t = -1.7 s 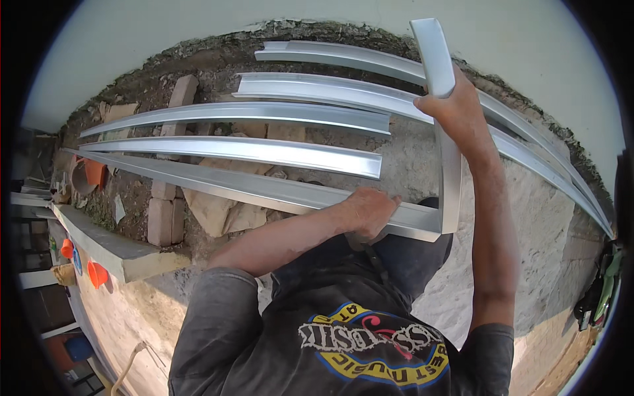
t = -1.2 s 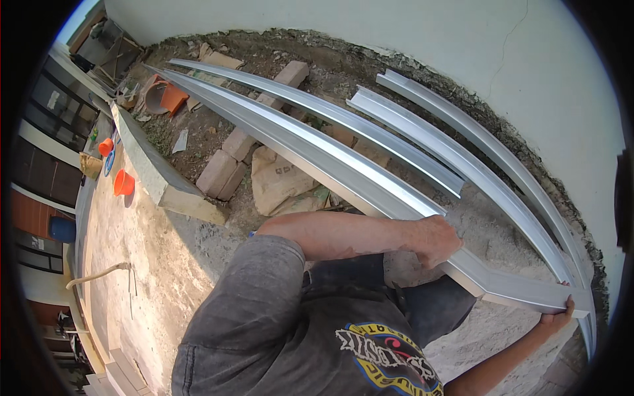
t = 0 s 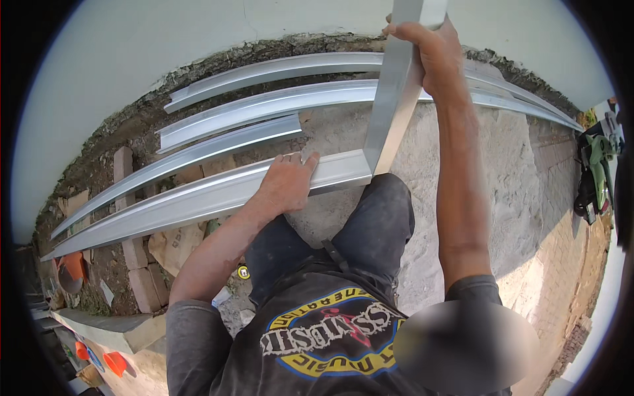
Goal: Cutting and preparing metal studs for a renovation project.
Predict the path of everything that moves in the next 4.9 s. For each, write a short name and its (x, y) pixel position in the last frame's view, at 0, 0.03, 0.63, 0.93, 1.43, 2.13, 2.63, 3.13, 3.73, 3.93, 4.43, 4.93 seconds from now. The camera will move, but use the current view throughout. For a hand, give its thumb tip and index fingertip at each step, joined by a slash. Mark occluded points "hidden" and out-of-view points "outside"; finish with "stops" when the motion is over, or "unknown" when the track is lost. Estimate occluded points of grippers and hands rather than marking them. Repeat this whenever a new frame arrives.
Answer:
long metal stud: (233, 193) (233, 194) (241, 195) (231, 219) (233, 207) (231, 232) (250, 231) (262, 237) (310, 230) (309, 225) (264, 226) (271, 236)
short metal stud piece: hidden hidden hidden hidden hidden hidden (482, 162) (451, 191) (475, 235) (454, 227) (420, 210) (366, 215)
left hand: (293, 189)/(306, 155) (294, 189)/(306, 155) (295, 195)/(310, 159) (297, 210)/(306, 182) (295, 209)/(309, 174) (297, 226)/(310, 193) (295, 237)/(309, 216) (317, 242)/(324, 228) (384, 210)/(384, 205) (387, 198)/(381, 196) (353, 231)/(371, 198) (309, 216)/(331, 204)
right hand: (408, 73)/(400, 52) (339, 75)/(344, 43) (463, 141)/(466, 132) (279, 115)/(278, 55) (462, 140)/(461, 130) (402, 89)/(413, 66) (521, 131)/(518, 129) (444, 162)/(486, 145) (489, 201)/(515, 200) (503, 194)/(494, 194) (462, 187)/(454, 192) (421, 207)/(421, 208)

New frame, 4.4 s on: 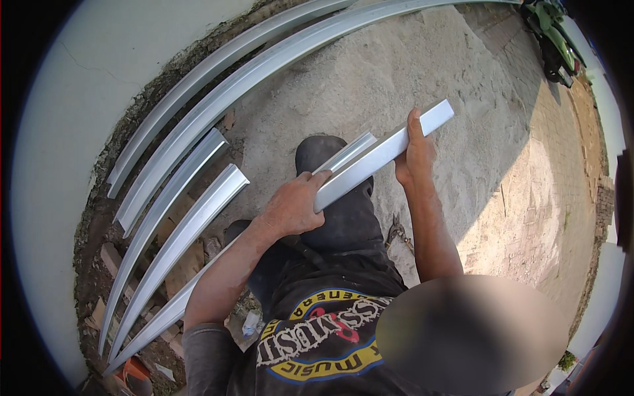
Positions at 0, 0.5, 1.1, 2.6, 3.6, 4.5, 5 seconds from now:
long metal stud: (233, 252) (245, 257) (252, 246) (225, 266) (235, 261) (258, 237) (258, 244)
short metal stud piece: (381, 156) (327, 188) (324, 183) (314, 194) (318, 186) (413, 180) (413, 180)
left hand: (320, 213)/(323, 169) (270, 219)/(287, 195) (259, 220)/(272, 199) (246, 214)/(254, 210) (248, 232)/(252, 229) (239, 233)/(243, 240) (250, 231)/(253, 233)
right hand: (417, 111)/(414, 117) (383, 151)/(387, 150) (374, 163)/(394, 142) (356, 200)/(318, 148) (353, 183)/(330, 150) (389, 244)/(399, 246) (395, 247)/(397, 250)

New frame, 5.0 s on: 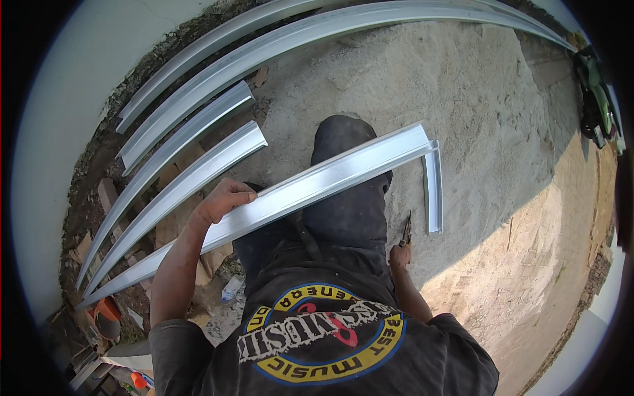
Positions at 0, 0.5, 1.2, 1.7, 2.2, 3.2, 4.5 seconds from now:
long metal stud: (258, 212) (260, 190) (258, 199) (268, 192) (251, 203) (263, 185) (262, 197)
tin snips: (406, 236) (386, 207) (416, 208) (455, 210) (378, 185) (361, 206) (351, 203)
left hand: (252, 196)/(255, 198) (281, 162)/(276, 163) (284, 175)/(276, 171) (284, 172)/(276, 171) (288, 173)/(280, 168) (326, 151)/(313, 144) (305, 187)/(309, 167)
right hand: (394, 245)/(395, 248) (375, 203)/(379, 203) (370, 201)/(371, 189) (429, 227)/(434, 217) (381, 189)/(393, 156) (369, 237)/(376, 211) (361, 238)/(363, 209)

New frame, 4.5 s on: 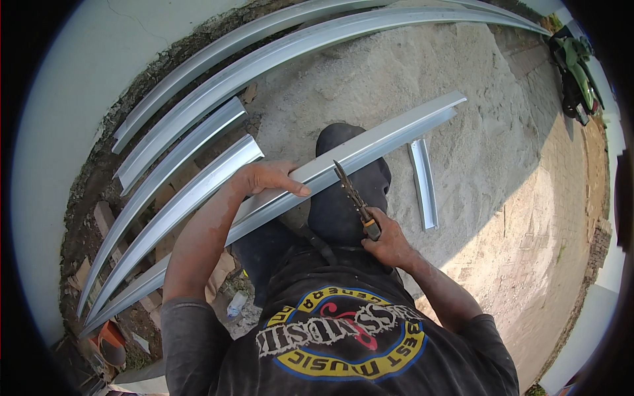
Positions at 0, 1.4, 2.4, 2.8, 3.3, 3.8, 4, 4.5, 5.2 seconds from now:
long metal stud: (267, 206) (268, 197) (271, 195) (273, 193) (265, 183) (266, 179) (266, 178) (264, 178) (263, 183)
tin snips: (357, 201) (355, 186) (360, 195) (364, 196) (386, 208) (377, 192) (373, 189) (370, 189) (367, 185)
left hand: (310, 192)/(310, 175) (308, 197)/(311, 163) (305, 198)/(311, 165) (303, 196)/(308, 165) (290, 191)/(290, 165) (290, 190)/(288, 163) (290, 191)/(288, 164) (279, 187)/(281, 166) (281, 190)/(280, 170)
right hand: (365, 239)/(365, 211) (360, 220)/(362, 205) (359, 223)/(365, 212) (355, 221)/(360, 209) (373, 244)/(370, 219) (356, 230)/(359, 216) (350, 228)/(356, 213) (354, 223)/(357, 211) (355, 222)/(355, 214)

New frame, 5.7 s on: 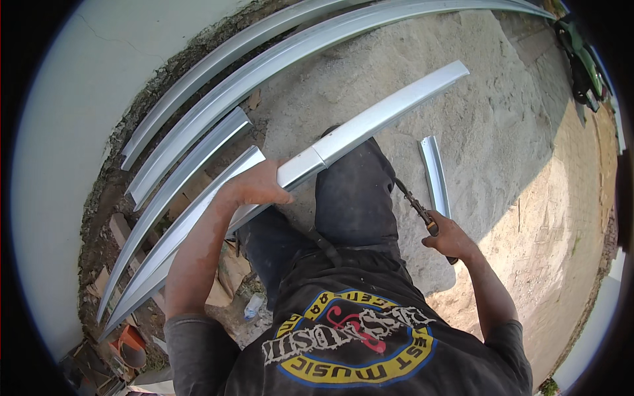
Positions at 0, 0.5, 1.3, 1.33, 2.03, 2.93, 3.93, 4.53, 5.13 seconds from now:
long metal stud: (263, 193) (241, 233) (204, 241) (205, 239) (233, 207) (200, 245) (261, 213) (245, 237) (249, 239)
left hand: (288, 200)/(289, 172) (318, 188)/(309, 157) (251, 216)/(245, 183) (248, 215)/(242, 183) (242, 219)/(232, 185) (240, 222)/(231, 189) (248, 236)/(238, 200) (250, 240)/(243, 205) (257, 253)/(258, 215)
right hand: (419, 241)/(427, 219) (440, 93)/(430, 94) (283, 130)/(245, 83) (271, 152)/(220, 108) (367, 22)/(360, 15) (263, 173)/(203, 147) (448, 57)/(436, 50) (281, 150)/(237, 77) (334, 62)/outside

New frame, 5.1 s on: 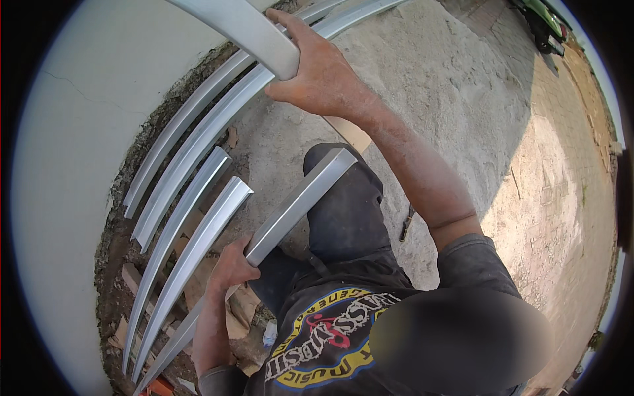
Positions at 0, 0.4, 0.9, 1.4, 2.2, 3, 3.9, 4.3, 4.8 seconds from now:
long metal stud: (248, 259) (262, 253) (265, 251) (279, 238) (273, 243) (264, 251) (259, 259) (260, 248) (260, 259)
short metal stud piece: (404, 165) (404, 165) (404, 165) (404, 165) (435, 125) (343, 172) (331, 174) (335, 170) (308, 163)
short metal stud piece: (277, 54) (409, 59) (376, 165) (434, 140) (439, 144) stops
left hand: (256, 270)/(253, 236) (282, 248)/(298, 235) (287, 211)/(290, 223) (269, 247)/(260, 242) (257, 245)/(253, 250) (262, 224)/(262, 236) (263, 231)/(264, 230) (262, 231)/(261, 235) (267, 227)/(269, 228)
right hand: (276, 82)/(280, 18) (379, 81)/(395, 13) (388, 167)/(371, 128) (420, 162)/(434, 137) (426, 175)/(440, 158) (379, 183)/(350, 164) (351, 187)/(325, 170) (347, 183)/(320, 170) (366, 174)/(338, 164)

